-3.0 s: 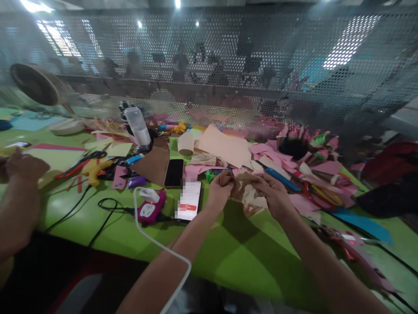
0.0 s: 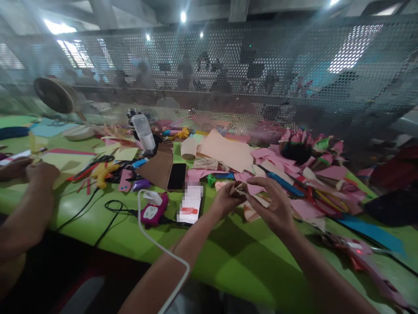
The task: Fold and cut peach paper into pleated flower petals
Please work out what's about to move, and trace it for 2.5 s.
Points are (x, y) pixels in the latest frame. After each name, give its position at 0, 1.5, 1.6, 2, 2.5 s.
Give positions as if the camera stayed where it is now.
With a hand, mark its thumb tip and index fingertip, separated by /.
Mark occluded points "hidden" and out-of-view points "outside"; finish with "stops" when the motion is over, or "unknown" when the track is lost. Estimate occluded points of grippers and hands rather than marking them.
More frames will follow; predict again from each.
left hand: (249, 199)/(244, 189) (243, 205)/(246, 192) (241, 206)/(246, 195) (237, 184)/(230, 182) (247, 194)/(240, 186)
right hand: (248, 194)/(246, 185) (240, 203)/(237, 203) (238, 205)/(236, 206) (247, 188)/(243, 182) (243, 192)/(242, 189)

